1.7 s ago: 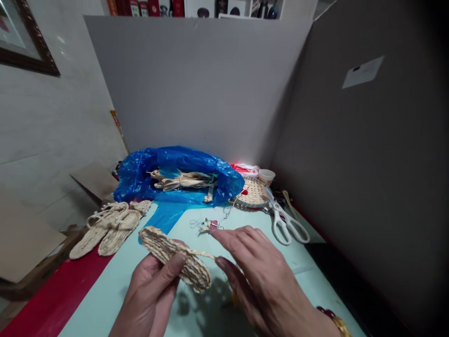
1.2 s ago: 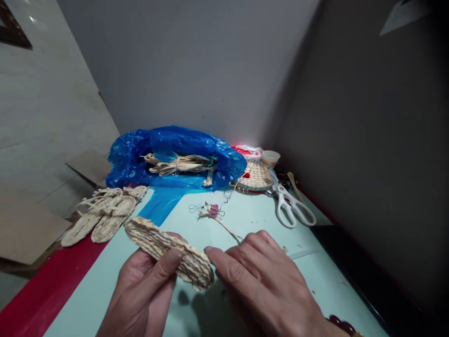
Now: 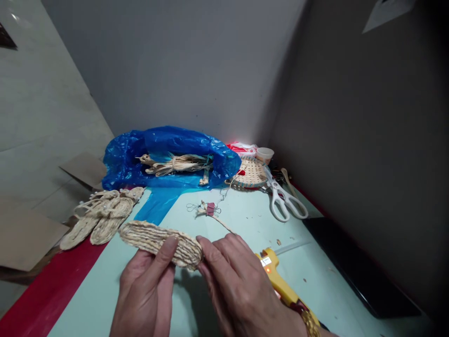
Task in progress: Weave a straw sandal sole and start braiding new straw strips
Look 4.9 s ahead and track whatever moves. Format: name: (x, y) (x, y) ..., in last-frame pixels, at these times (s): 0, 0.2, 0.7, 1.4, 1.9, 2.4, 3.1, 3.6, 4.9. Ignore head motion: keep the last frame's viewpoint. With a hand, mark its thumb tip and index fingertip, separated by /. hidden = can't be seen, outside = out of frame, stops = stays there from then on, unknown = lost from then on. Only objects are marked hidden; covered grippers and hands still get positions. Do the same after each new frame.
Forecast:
woven straw sandal sole with braided tail: (161, 243) (161, 241) (194, 226) (192, 257) (195, 264) (186, 263) (181, 268) (186, 266) (200, 276)
left hand: (188, 239)/(168, 217) (186, 233)/(173, 219) (145, 212)/(157, 208) (197, 239)/(206, 229) (201, 243)/(207, 243) (194, 238)/(201, 244) (186, 244)/(190, 240) (187, 246)/(190, 242) (199, 253)/(201, 244)
right hand: (205, 267)/(196, 240) (206, 257)/(192, 239) (232, 218)/(223, 233) (216, 237)/(208, 246) (219, 255)/(200, 247) (210, 242)/(189, 224) (225, 199)/(235, 220) (216, 244)/(209, 231) (236, 241)/(225, 252)

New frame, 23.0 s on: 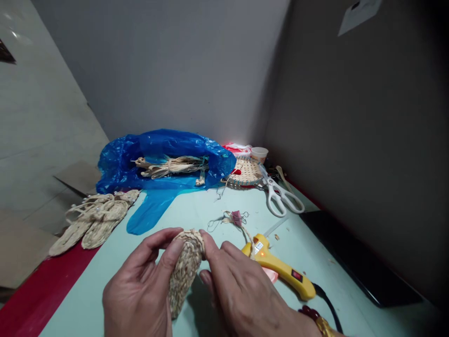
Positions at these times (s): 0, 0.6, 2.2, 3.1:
woven straw sandal sole with braided tail: (184, 271) (180, 268) (204, 293) (204, 293)
right hand: (209, 273)/(201, 234) (194, 272)/(183, 236) (224, 277)/(198, 264) (226, 259)/(208, 249)

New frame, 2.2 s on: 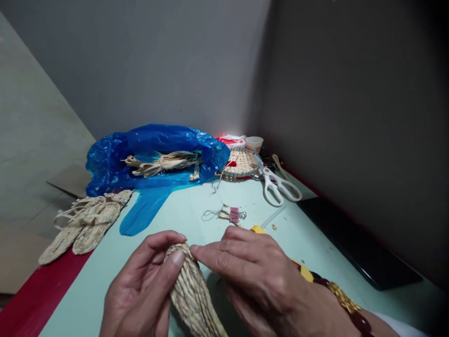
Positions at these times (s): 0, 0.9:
right hand: (216, 277)/(187, 266) (218, 257)/(200, 248)

